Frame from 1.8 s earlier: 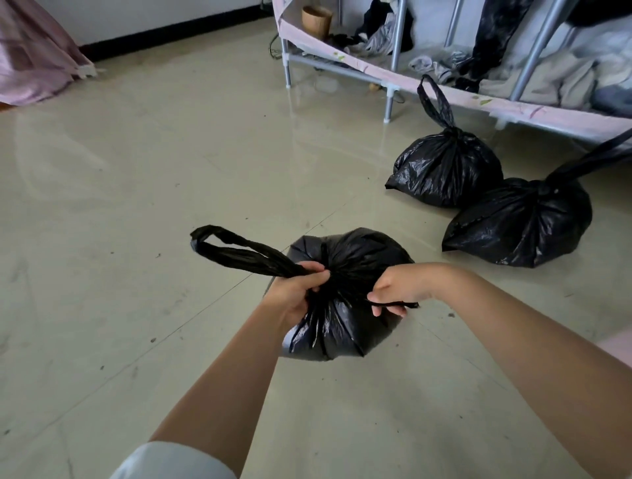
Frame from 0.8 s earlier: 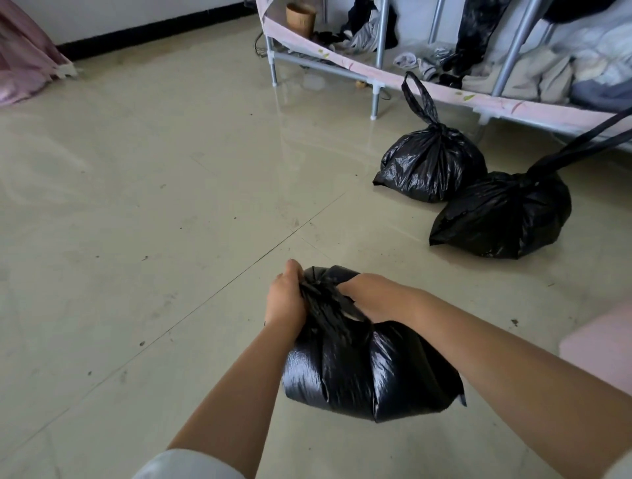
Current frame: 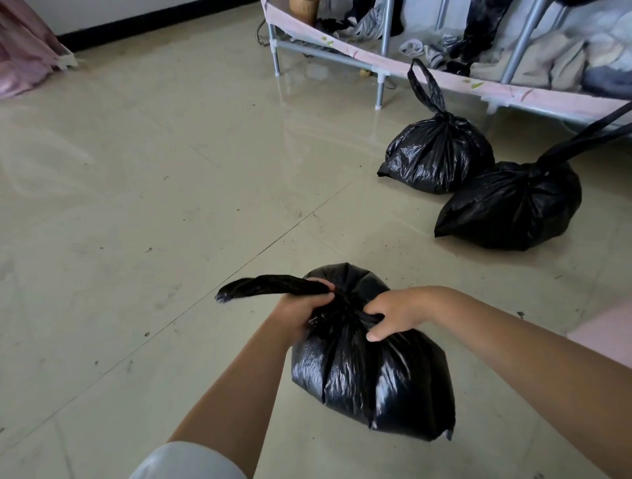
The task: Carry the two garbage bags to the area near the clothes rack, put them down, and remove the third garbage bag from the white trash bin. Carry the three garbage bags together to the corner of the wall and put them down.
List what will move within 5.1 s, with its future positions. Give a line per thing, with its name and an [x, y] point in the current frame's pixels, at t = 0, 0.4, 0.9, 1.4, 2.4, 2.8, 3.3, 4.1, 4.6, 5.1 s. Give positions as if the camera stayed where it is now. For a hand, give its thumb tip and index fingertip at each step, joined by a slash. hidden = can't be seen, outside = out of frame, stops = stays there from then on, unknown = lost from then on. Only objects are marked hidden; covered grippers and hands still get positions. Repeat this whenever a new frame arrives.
black garbage bag: [370, 358] [372, 366] [371, 372] [343, 374] [371, 333] [469, 58] outside [437, 61] [364, 78] [353, 82]
black garbage bag: [513, 205] [513, 205] [513, 205] [513, 205] [513, 205] [513, 205] [511, 203] [497, 227] [480, 253] [487, 237]
black garbage bag: [437, 154] [437, 154] [437, 154] [437, 154] [437, 154] [437, 154] [437, 154] [437, 154] [437, 154] [420, 135]
left hand: [334, 299]/[333, 289] [332, 313]/[326, 305] [315, 259]/[326, 274] [283, 275]/[280, 301] [376, 158]/[373, 176] outside/[414, 17] outside [408, 45]/[398, 62] [386, 62]/[379, 74] [379, 71]/[376, 82]
right hand: [367, 336]/[370, 334] [351, 290]/[335, 287] [359, 292]/[361, 295] [362, 320]/[380, 328] [414, 249]/[414, 260] outside outside [523, 53]/[510, 71] [424, 90]/[435, 71] [430, 71]/[427, 77]

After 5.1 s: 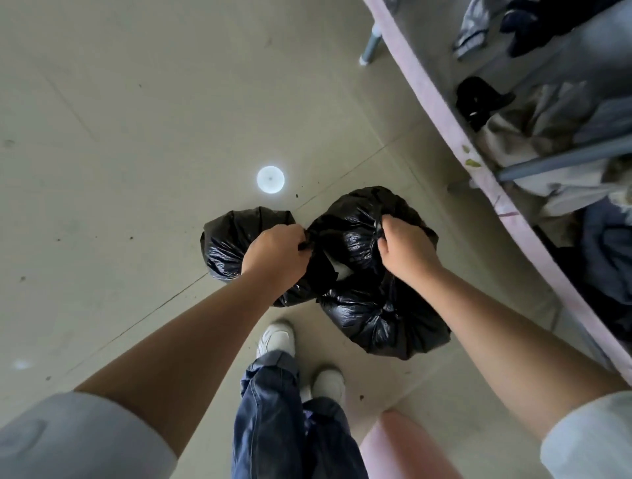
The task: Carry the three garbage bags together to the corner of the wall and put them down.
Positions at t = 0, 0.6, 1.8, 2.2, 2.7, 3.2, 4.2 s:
black garbage bag: [259, 252] outside hidden hidden hidden hidden hidden
black garbage bag: [385, 314] [317, 307] outside hidden hidden outside outside
black garbage bag: [363, 229] [253, 248] hidden hidden hidden hidden hidden
left hand: [303, 241]/[299, 241] outside unknown
right hand: [381, 232]/[380, 223] outside unknown

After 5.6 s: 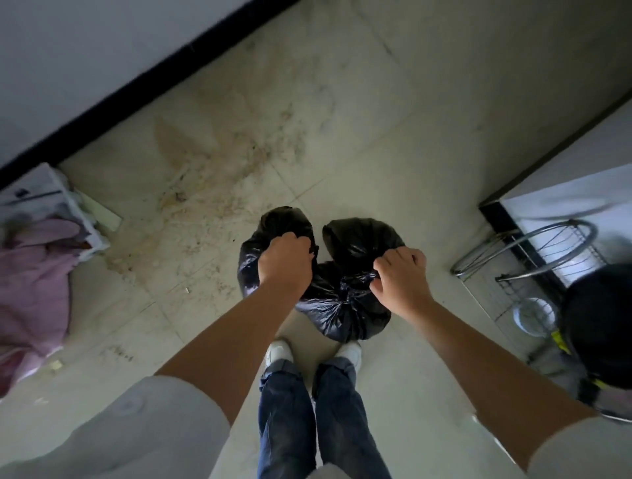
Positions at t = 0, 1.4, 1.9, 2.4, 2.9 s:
black garbage bag: [275, 247] outside outside outside outside
black garbage bag: [361, 245] outside outside outside outside
black garbage bag: [344, 306] outside outside outside outside
left hand: [307, 245]/[302, 243] outside outside outside outside
right hand: [384, 299]/[387, 288] outside outside outside outside

